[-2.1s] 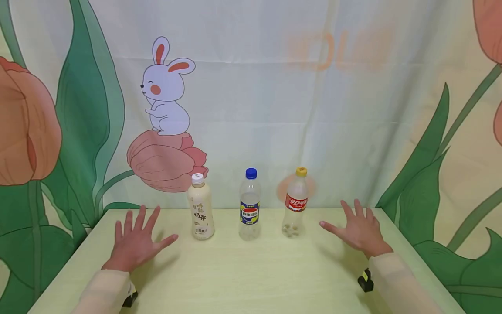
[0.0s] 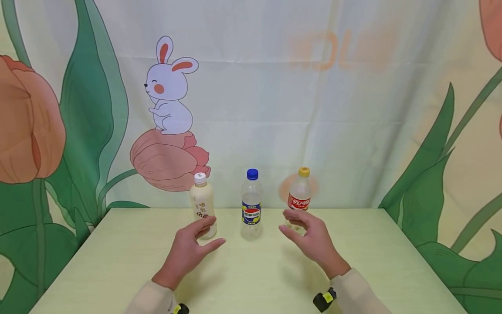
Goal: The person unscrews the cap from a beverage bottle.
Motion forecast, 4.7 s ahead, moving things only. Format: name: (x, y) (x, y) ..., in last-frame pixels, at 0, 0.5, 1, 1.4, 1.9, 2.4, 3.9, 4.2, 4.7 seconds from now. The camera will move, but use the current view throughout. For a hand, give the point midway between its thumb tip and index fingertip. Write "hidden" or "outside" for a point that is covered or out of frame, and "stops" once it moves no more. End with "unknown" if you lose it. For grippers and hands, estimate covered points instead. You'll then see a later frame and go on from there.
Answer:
clear Pepsi bottle with blue label: (251, 210) (251, 210) (251, 210) (251, 210) (251, 210) (251, 210) (251, 214) (252, 218) (255, 226)
blue bottle cap: (253, 174) (253, 174) (253, 174) (253, 174) (253, 174) (253, 174) (254, 174) (257, 176) (259, 183)
left hand: (219, 220) (228, 214) (232, 208) (238, 205) (240, 200) (246, 198) (248, 202) (249, 205) (252, 213)
right hand: (273, 213) (264, 201) (257, 185) (253, 178) (249, 171) (245, 169) (244, 171) (246, 174) (248, 181)

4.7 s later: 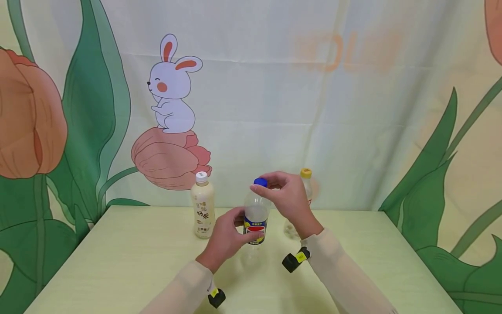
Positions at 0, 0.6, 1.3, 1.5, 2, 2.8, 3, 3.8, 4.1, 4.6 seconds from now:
clear Pepsi bottle with blue label: (255, 227) (257, 237) (258, 246) stops
blue bottle cap: (260, 183) (262, 192) (262, 199) stops
left hand: (252, 214) (254, 222) (256, 229) stops
right hand: (249, 182) (250, 190) (250, 197) stops

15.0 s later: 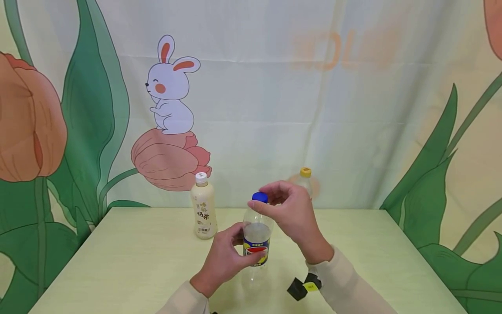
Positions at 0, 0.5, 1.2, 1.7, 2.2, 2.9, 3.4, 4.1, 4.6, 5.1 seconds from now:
clear Pepsi bottle with blue label: (256, 246) (255, 246) (255, 246) (254, 243) (253, 233) (252, 218) (252, 214) stops
blue bottle cap: (260, 198) (259, 198) (259, 198) (262, 195) (263, 200) (254, 242) (252, 263) stops
left hand: (255, 230) (255, 230) (255, 230) (254, 228) (252, 218) (249, 206) stops
right hand: (249, 195) (247, 193) (249, 195) (251, 191) (253, 197) (245, 234) (245, 254) stops

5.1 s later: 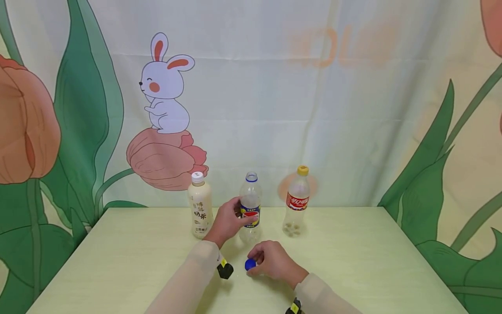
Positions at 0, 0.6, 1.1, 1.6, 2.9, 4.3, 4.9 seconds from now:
left hand: (248, 202) (247, 205) (241, 208) (241, 213) (279, 212) (288, 193) (287, 193)
right hand: (243, 255) (243, 249) (249, 240) (259, 234) (296, 175) (290, 166) (289, 168)

